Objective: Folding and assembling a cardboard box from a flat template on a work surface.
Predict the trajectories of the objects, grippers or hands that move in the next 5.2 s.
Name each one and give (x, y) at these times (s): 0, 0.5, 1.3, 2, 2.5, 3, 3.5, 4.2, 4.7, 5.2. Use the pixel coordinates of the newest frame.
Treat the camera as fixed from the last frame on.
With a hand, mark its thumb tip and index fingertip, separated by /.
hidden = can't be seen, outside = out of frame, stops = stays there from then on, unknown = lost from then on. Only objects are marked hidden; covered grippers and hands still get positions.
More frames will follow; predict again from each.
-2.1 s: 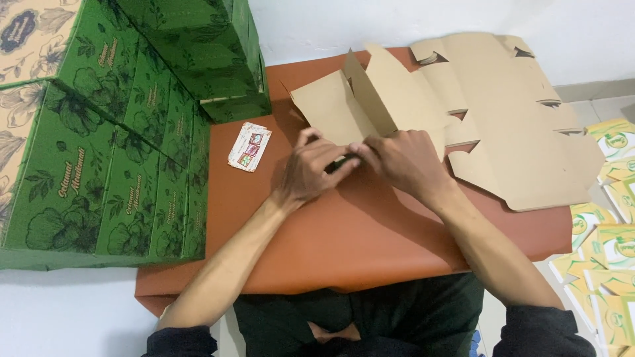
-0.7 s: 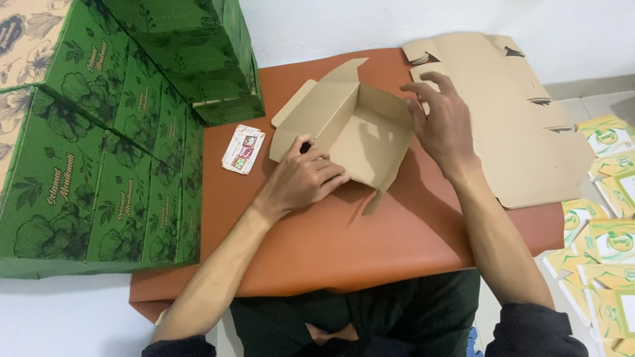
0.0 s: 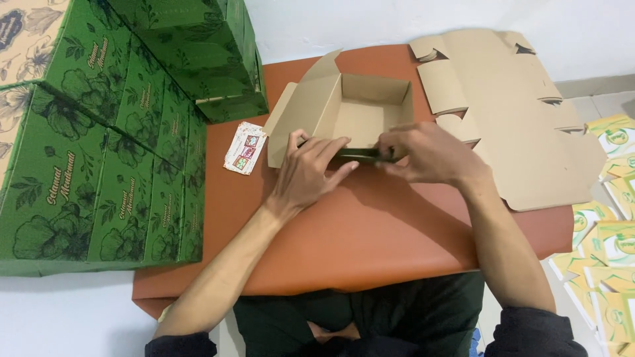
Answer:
green floral cardboard box: (355, 119) (358, 121) (356, 120) (355, 121) (352, 122) (351, 122) (350, 125) (350, 130) (356, 136) (358, 135)
left hand: (355, 162)/(350, 139) (343, 161)/(348, 131) (308, 132)/(329, 131) (344, 154)/(341, 151) (345, 150)/(348, 135) (342, 153)/(344, 153) (347, 159)/(345, 152) (342, 160)/(357, 159) (316, 151)/(331, 152) (251, 135)/(249, 118)
right hand: (385, 170)/(389, 159) (385, 157)/(394, 146) (381, 150)/(386, 143) (376, 167)/(383, 146) (371, 169)/(377, 148) (365, 171)/(370, 154) (361, 172)/(366, 157) (373, 142)/(378, 136) (397, 122)/(397, 114) (396, 131)/(398, 125)

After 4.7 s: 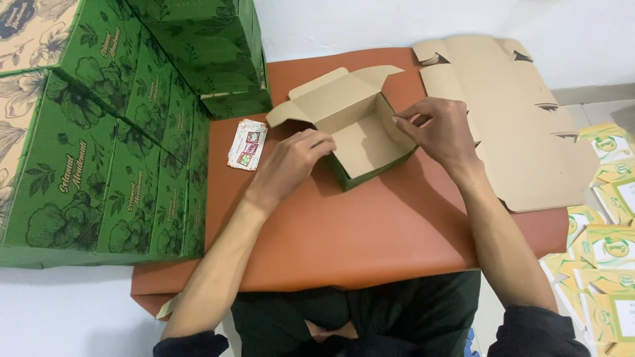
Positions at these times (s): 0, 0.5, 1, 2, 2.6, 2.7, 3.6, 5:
small white printed card: (248, 145) (248, 145) (254, 138) (354, 128) stops
left hand: (319, 147)/(334, 150) (252, 131)/(251, 113) (262, 150)/(244, 127) (354, 149)/(344, 112) (345, 151)/(345, 114) (344, 149)/(345, 115) (303, 118)/(297, 98) (314, 132)/(316, 94)
right hand: (400, 121)/(400, 113) (398, 129)/(401, 124) (400, 135)/(402, 134) (375, 126)/(373, 107) (378, 121)/(380, 102) (378, 121)/(381, 102) (412, 95)/(410, 79) (412, 121)/(412, 83)

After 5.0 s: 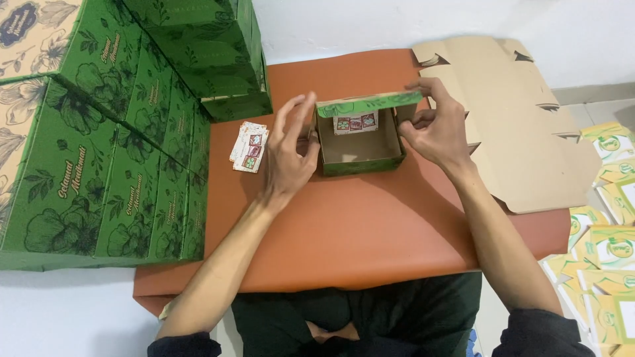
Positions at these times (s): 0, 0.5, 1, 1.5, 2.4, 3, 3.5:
left hand: (313, 134)/(315, 97) (322, 137)/(323, 109) (321, 142)/(322, 113) (326, 161)/(327, 116) (335, 162)/(340, 129) (332, 158)/(339, 134) (336, 164)/(336, 129)
right hand: (410, 123)/(409, 86) (402, 128)/(387, 96) (395, 139)/(387, 101) (385, 161)/(375, 108) (368, 165)/(359, 140) (367, 158)/(360, 141) (368, 158)/(359, 134)

